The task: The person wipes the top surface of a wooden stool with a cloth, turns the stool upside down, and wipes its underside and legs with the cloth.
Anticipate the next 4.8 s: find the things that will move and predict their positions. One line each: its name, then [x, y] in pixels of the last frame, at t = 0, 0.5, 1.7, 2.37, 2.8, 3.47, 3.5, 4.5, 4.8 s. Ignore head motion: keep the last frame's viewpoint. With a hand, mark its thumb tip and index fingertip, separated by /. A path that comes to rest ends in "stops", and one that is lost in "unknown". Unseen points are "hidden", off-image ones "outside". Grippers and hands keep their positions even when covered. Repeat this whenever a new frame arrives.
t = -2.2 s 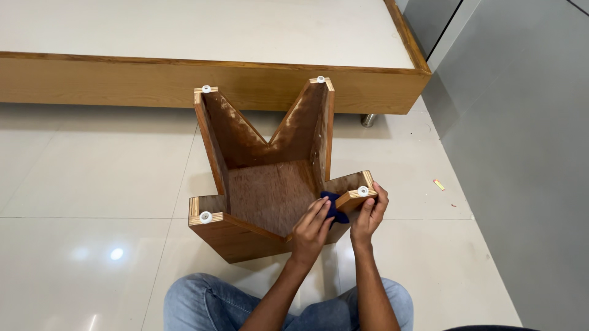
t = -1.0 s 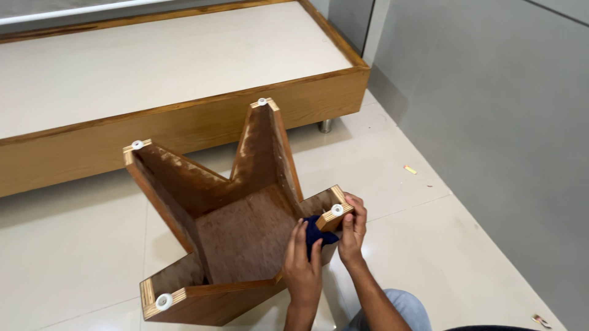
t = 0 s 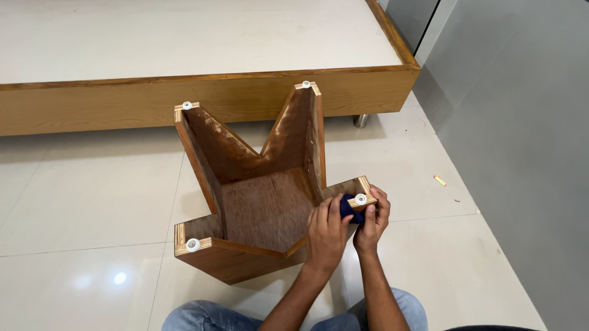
wooden stool: [265, 195] [267, 199] [260, 204] [256, 204] [256, 203] [249, 205] [247, 205] [242, 213] [248, 203]
dark blue cloth: [350, 210] [336, 223] [342, 221] [317, 240] [307, 247] [286, 252] [285, 250] [359, 232] [336, 220]
left hand: [351, 214]/[339, 194] [336, 226]/[326, 208] [343, 224]/[332, 204] [317, 244]/[309, 224] [306, 248]/[298, 231] [285, 252]/[280, 241] [283, 251]/[280, 242] [333, 229]/[322, 200] [337, 226]/[323, 215]
right hand: [371, 205]/[371, 191] [370, 205]/[371, 192] [370, 204]/[366, 193] [359, 218]/[360, 212] [354, 223]/[357, 214] [353, 224]/[358, 211] [353, 225]/[358, 210] [365, 223]/[360, 208] [348, 239]/[328, 224]

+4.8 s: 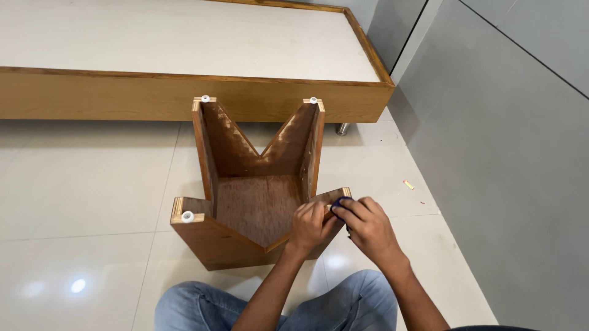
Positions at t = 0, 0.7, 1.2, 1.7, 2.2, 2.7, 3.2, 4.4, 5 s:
dark blue cloth: [342, 206] [357, 240] [354, 208] [357, 206] [360, 205] [354, 206] [358, 208] [357, 210] [369, 222]
left hand: [338, 215]/[326, 205] [339, 217]/[323, 213] [343, 219]/[324, 216] [343, 220]/[323, 218] [344, 220]/[324, 217] [344, 220]/[324, 218] [344, 221]/[325, 218] [352, 219]/[339, 202] [349, 219]/[337, 210]
right hand: [352, 222]/[337, 208] [354, 231]/[340, 218] [353, 210]/[344, 202] [348, 206]/[343, 199] [344, 207]/[341, 203] [348, 205]/[345, 202] [351, 207]/[344, 202] [351, 210]/[345, 202] [356, 218]/[354, 212]

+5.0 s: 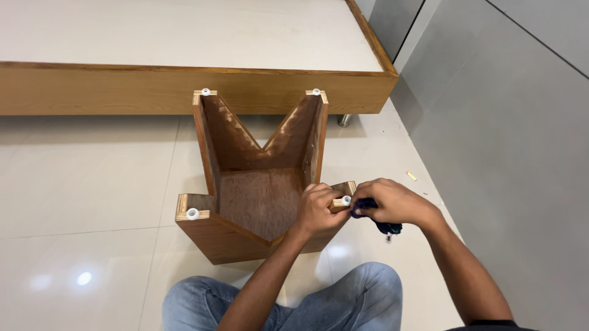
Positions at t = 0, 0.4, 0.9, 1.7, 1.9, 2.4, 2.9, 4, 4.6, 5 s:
wooden stool: [263, 186] [263, 185] [261, 186] [260, 185] [259, 185] [257, 180] [256, 174] [252, 169] stops
dark blue cloth: [374, 214] [366, 209] [366, 210] [364, 192] [361, 191] [332, 214] [301, 210] [290, 218] stops
left hand: [353, 211]/[341, 202] [356, 214]/[339, 206] [354, 213]/[340, 201] [352, 209]/[335, 200] [349, 207]/[330, 204] [309, 217]/[292, 211] [254, 211]/[251, 209] [276, 216]/[273, 204] [294, 215]/[283, 186] [284, 213]/[281, 186]
right hand: [360, 210]/[358, 204] [355, 205]/[351, 198] [361, 205]/[353, 192] [356, 185]/[347, 183] [354, 182]/[346, 180] [328, 198]/[323, 194] [295, 199]/[300, 193] [294, 209]/[283, 199] [292, 213]/[282, 198] [291, 205]/[283, 202]

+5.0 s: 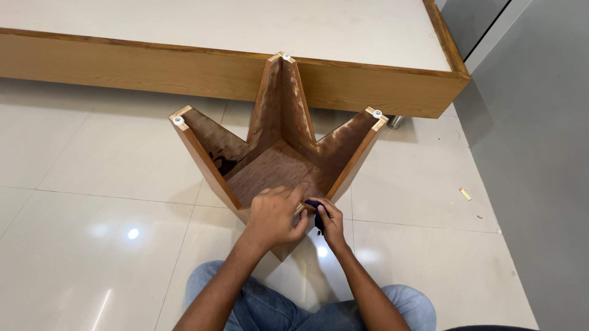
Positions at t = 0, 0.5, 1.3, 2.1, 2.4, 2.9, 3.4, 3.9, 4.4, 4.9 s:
wooden stool: [279, 164] [280, 169] [284, 169] [283, 171] [281, 171] [281, 168] [273, 164] [271, 166] [266, 167] [263, 168]
dark blue cloth: [318, 215] [317, 214] [324, 216] [322, 218] [318, 217] [318, 216] [312, 213] [309, 215] [301, 208] [295, 212]
left hand: [304, 213]/[305, 184] [304, 217]/[305, 193] [305, 215]/[306, 194] [305, 215]/[301, 203] [304, 214]/[298, 202] [298, 214]/[285, 194] [293, 218]/[284, 198] [291, 218]/[283, 200] [289, 221]/[279, 194] [287, 224]/[279, 193]
right hand: [319, 205]/[311, 200] [321, 208]/[313, 203] [326, 213]/[321, 205] [324, 212]/[318, 204] [321, 211]/[315, 203] [318, 209]/[312, 200] [313, 207]/[306, 197] [313, 214]/[306, 202] [305, 218]/[292, 210] [300, 221]/[285, 216]

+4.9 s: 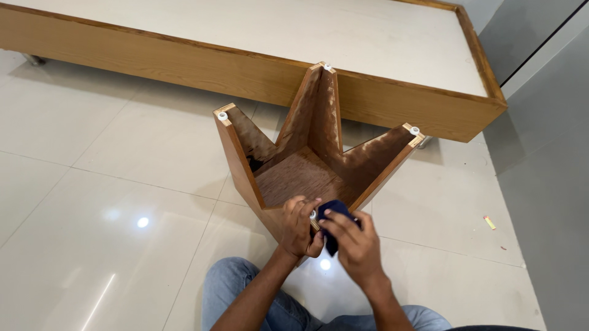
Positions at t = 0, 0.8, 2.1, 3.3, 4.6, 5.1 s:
wooden stool: [306, 172] [310, 169] [314, 186] [303, 182] [300, 179] [297, 181]
dark blue cloth: [333, 219] [341, 217] [316, 241] [307, 243] [312, 243] [313, 246]
left hand: [323, 229]/[319, 198] [324, 229]/[320, 203] [285, 236]/[277, 215] [296, 221]/[287, 220] [297, 219]/[283, 226] [290, 215]/[266, 222]
right hand: [338, 228]/[324, 221] [342, 218]/[336, 205] [316, 234]/[313, 223] [312, 239]/[311, 224] [315, 237]/[312, 225] [316, 248]/[316, 230]

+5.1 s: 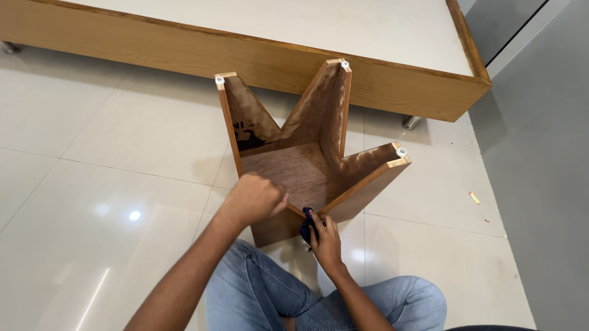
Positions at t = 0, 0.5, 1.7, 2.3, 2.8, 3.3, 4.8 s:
wooden stool: [292, 162] [288, 160] [295, 155] [305, 160] stops
dark blue cloth: [308, 225] [338, 194] [342, 204] [358, 205] [368, 200] [352, 208] [343, 207]
left hand: [286, 194]/[263, 201] [301, 221]/[306, 206] [338, 213]/[328, 193] [349, 212]/[347, 191] [356, 207]/[357, 186] [353, 216]/[342, 193] [346, 212]/[334, 195]
right hand: [311, 227]/[311, 210] [333, 206]/[327, 197] [344, 220]/[344, 192] [372, 198]/[400, 178] [376, 194]/[404, 175] [376, 191]/[401, 172] [373, 190]/[398, 172]

